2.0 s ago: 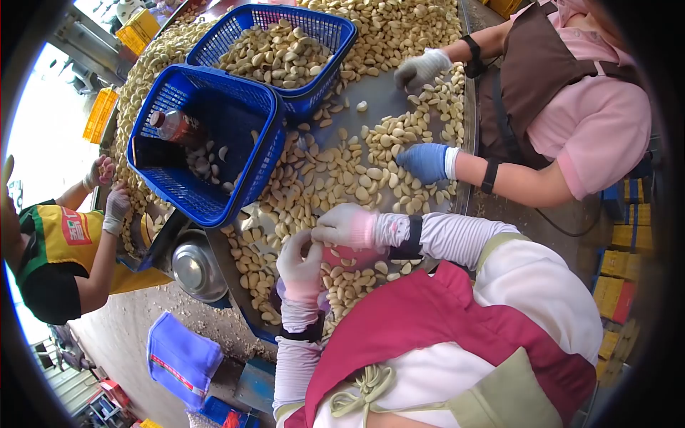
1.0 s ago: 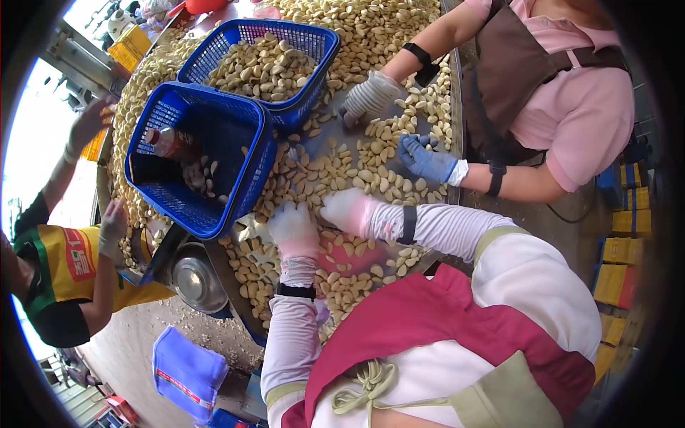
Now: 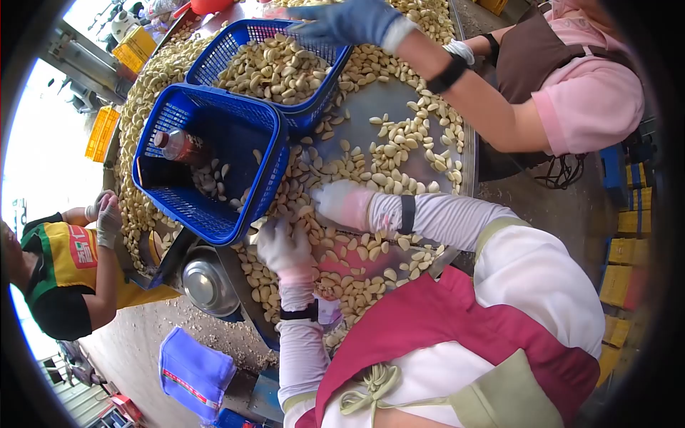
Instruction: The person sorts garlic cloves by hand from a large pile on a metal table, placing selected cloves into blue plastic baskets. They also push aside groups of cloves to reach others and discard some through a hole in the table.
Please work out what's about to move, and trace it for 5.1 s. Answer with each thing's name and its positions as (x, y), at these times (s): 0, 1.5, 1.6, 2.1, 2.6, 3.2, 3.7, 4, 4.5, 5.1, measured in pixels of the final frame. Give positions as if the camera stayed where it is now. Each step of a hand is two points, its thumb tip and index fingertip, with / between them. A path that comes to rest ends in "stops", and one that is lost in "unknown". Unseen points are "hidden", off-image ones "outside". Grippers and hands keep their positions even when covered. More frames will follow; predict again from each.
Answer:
blue plastic basket with a bottle inside: (210, 163) (210, 163) (210, 163) (210, 163) (210, 163) (210, 163) (210, 163) (210, 163) (210, 163) (203, 150)
left hand: (296, 229)/(285, 217) (362, 264)/(350, 233) (348, 251)/(330, 222) (310, 251)/(295, 230) (308, 250)/(295, 231) (307, 250)/(295, 230) (307, 250)/(294, 230) (306, 250)/(295, 231) (296, 247)/(271, 241) (201, 199)/(183, 191)
right hand: (335, 212)/(328, 208) (385, 226)/(346, 206) (380, 216)/(348, 196) (386, 255)/(373, 256) (361, 207)/(344, 202) (366, 210)/(359, 199) (326, 172)/(323, 164) (338, 161)/(331, 155) (353, 216)/(341, 208) (257, 180)/(243, 160)

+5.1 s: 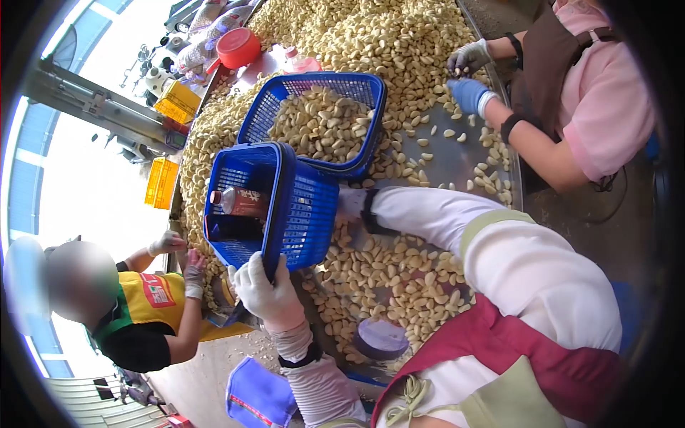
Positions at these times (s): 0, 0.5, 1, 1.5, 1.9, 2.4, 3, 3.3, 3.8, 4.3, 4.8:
blue plastic basket with a bottle inside: (268, 209) (277, 219) stops
left hand: (274, 257)/(258, 253) (306, 270)/(294, 265) (405, 293)/(372, 271) (390, 291)/(360, 277) (386, 292)/(360, 277) (384, 290)/(358, 276) (385, 290)/(357, 277) (386, 289)/(357, 277) (389, 294)/(361, 282) (390, 337)/(371, 324) (377, 309)/(369, 302)
right hand: (321, 228)/(306, 210) (372, 275)/(356, 268) (455, 275)/(431, 260) (435, 273)/(422, 269) (454, 264)/(444, 261) (464, 280)/(447, 284) (458, 284)/(452, 280) (418, 285)/(419, 278) (437, 264)/(397, 244) (402, 314)/(372, 306) (454, 210)/(436, 184)

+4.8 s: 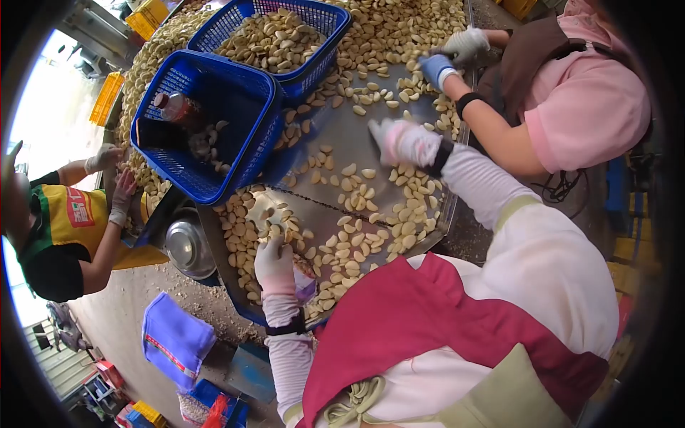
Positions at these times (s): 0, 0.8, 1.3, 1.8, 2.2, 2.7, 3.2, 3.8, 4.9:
left hand: (285, 246)/(279, 236) (286, 223)/(280, 215) (312, 210)/(297, 197) (280, 225)/(258, 207) (279, 224)/(258, 207) (277, 225)/(258, 207) (276, 225)/(257, 207) (275, 225)/(259, 208) (294, 205)/(281, 184)
right hand: (388, 158)/(376, 128) (347, 189)/(339, 185) (314, 184)/(313, 180) (310, 168)/(302, 160) (273, 119)/(265, 113) (310, 172)/(303, 166) (285, 45)/(275, 32) (337, 38)/(342, 31) (301, 200)/(302, 202)

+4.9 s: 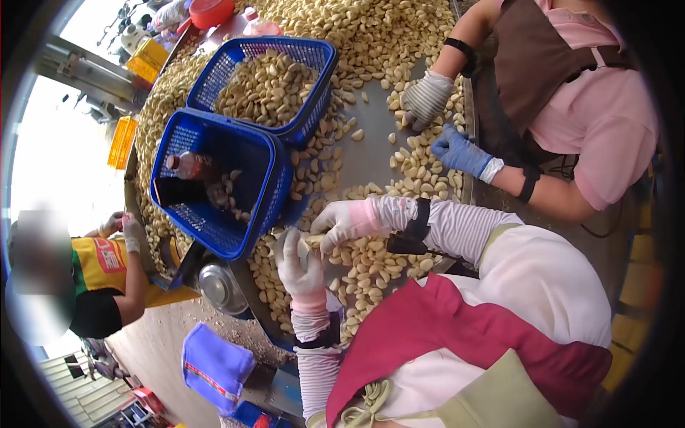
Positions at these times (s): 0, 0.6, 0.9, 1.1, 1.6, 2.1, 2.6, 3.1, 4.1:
left hand: (311, 249)/(296, 232) (386, 283)/(383, 275) (327, 249)/(328, 243) (309, 252)/(315, 248) (314, 255)/(313, 246) (235, 298)/(225, 296) (290, 272)/(284, 266) (313, 266)/(302, 255) (332, 271)/(305, 249)
right hand: (315, 247)/(318, 245) (290, 185)/(290, 168) (367, 212)/(335, 188) (368, 226)/(352, 210) (373, 203)/(364, 197) (367, 224)/(363, 220) (290, 221)/(274, 205) (355, 272)/(329, 252) (369, 189)/(357, 176)

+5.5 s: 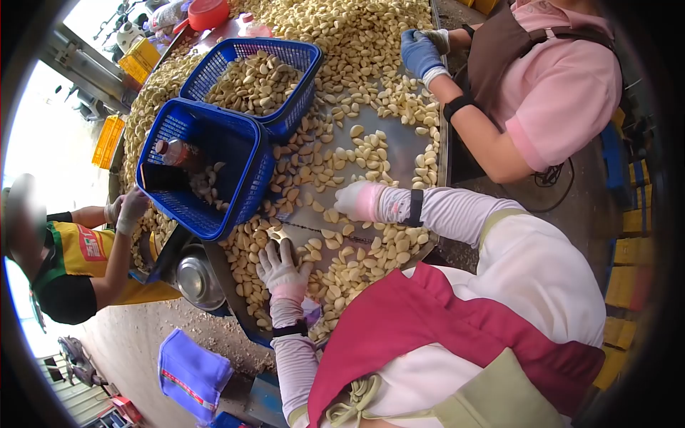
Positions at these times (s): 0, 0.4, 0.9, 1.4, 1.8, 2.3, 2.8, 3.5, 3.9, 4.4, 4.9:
left hand: (310, 264)/(284, 240) (308, 264)/(283, 240) (309, 264)/(284, 239) (309, 263)/(283, 238) (310, 264)/(284, 240) (309, 263)/(284, 239) (309, 262)/(282, 240) (303, 265)/(284, 245) (319, 287)/(314, 287) (324, 287)/(322, 291) (371, 291)/(370, 285)
right hand: (354, 216)/(346, 207) (346, 230)/(341, 220) (323, 222)/(320, 216) (284, 134)/(280, 123) (336, 177)/(331, 170) (303, 210)/(289, 198) (322, 261)/(317, 258) (353, 260)/(349, 254) (337, 270)/(339, 269) (358, 276)/(356, 279) (388, 183)/(378, 181)

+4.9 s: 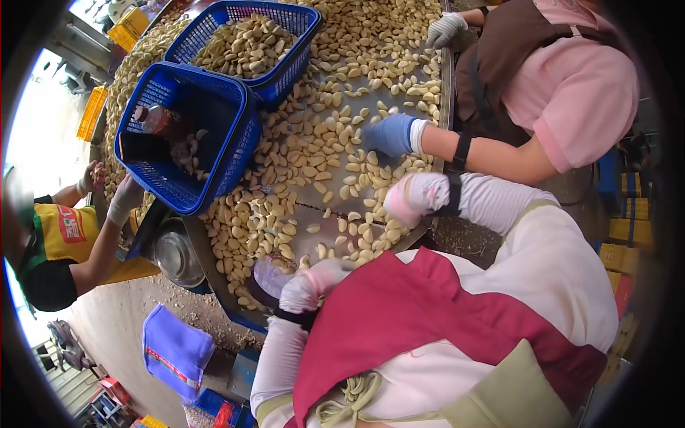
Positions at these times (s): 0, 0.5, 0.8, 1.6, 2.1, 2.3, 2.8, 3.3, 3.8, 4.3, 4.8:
garlic clove: hidden hidden hidden hidden (289, 221) (283, 221) (269, 223) (187, 243) (188, 232) (184, 231) hidden
left hand: (358, 272)/(357, 266) (261, 222)/(241, 205) (268, 229)/(243, 208) (278, 231)/(258, 206) (285, 232)/(286, 218) (284, 228)/(280, 216) (271, 228)/(270, 218) (187, 249)/(186, 242) (189, 236)/(187, 231) (187, 230)/(187, 230) (165, 290)/(170, 294)
right hand: (381, 159)/(371, 156) (331, 200)/(322, 196) (331, 197)/(327, 193) (314, 224)/(300, 215) (292, 229)/(298, 228) (287, 226)/(295, 233) (271, 225)/(280, 233) (190, 249)/(190, 243) (196, 241)/(199, 235) (185, 221)/(190, 226) (234, 227)/(225, 225)

